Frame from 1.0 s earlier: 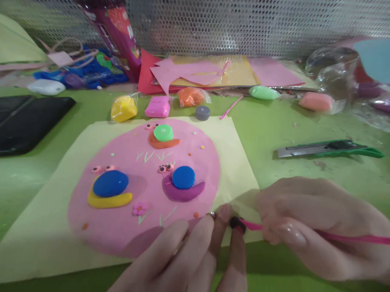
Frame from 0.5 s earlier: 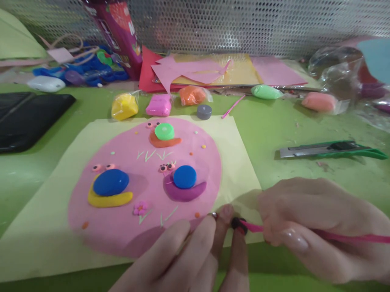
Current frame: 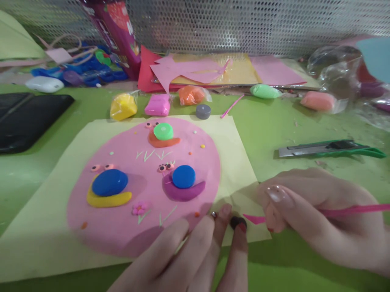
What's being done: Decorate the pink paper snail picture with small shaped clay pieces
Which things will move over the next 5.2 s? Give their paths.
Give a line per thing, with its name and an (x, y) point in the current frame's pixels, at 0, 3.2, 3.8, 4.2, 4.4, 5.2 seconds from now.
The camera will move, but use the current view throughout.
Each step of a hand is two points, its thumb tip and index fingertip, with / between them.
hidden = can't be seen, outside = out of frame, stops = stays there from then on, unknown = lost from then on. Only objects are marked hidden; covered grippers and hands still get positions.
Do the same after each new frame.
pink plastic clay knife: (320, 213) (286, 214) (323, 241) (327, 231) (327, 238) (320, 247)
left hand: (217, 256)/(233, 233) (214, 259)/(230, 232) (213, 248)/(237, 230) (210, 244)/(233, 235) (208, 245)/(231, 236) (213, 246)/(232, 238)
right hand: (267, 187)/(290, 237) (304, 212)/(296, 240) (318, 211)/(286, 227) (292, 211)/(279, 229) (288, 217)/(284, 239) (271, 217)/(263, 237)

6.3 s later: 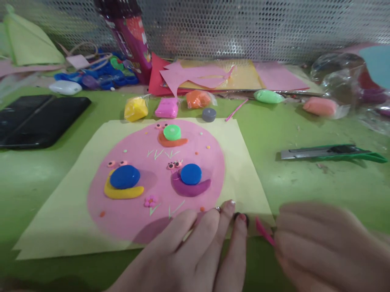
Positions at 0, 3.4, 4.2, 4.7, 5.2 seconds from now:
small black clay piece: (241, 219) hidden (244, 221) (244, 221) (248, 225)

